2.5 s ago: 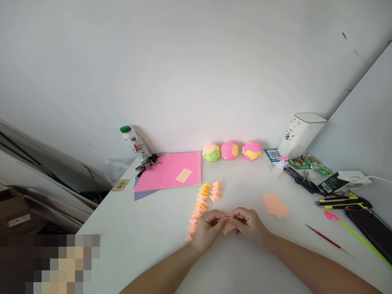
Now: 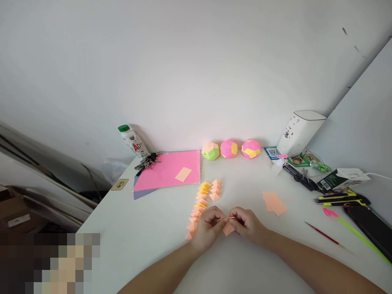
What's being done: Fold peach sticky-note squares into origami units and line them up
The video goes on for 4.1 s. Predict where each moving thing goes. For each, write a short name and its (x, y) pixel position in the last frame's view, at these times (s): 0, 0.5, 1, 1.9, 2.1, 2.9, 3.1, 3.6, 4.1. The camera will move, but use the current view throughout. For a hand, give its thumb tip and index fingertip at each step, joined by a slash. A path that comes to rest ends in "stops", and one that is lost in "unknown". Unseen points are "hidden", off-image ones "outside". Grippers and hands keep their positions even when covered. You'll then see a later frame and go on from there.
peach folded sticky note: (228, 227) (230, 227) (231, 227) (227, 216) stops
left hand: (227, 218)/(226, 223) (228, 217)/(221, 224) (228, 217)/(217, 228) (223, 211)/(217, 218) (225, 214)/(219, 215) (228, 218)/(228, 211) (228, 217)/(229, 211) (228, 217)/(227, 212) (228, 216)/(229, 216)
right hand: (229, 220)/(235, 224) (229, 219)/(235, 223) (231, 217)/(235, 222) (230, 216)/(231, 221) (230, 214)/(228, 218) (231, 214)/(227, 210) (231, 214)/(227, 211) (231, 215)/(230, 214) (230, 218)/(230, 219)

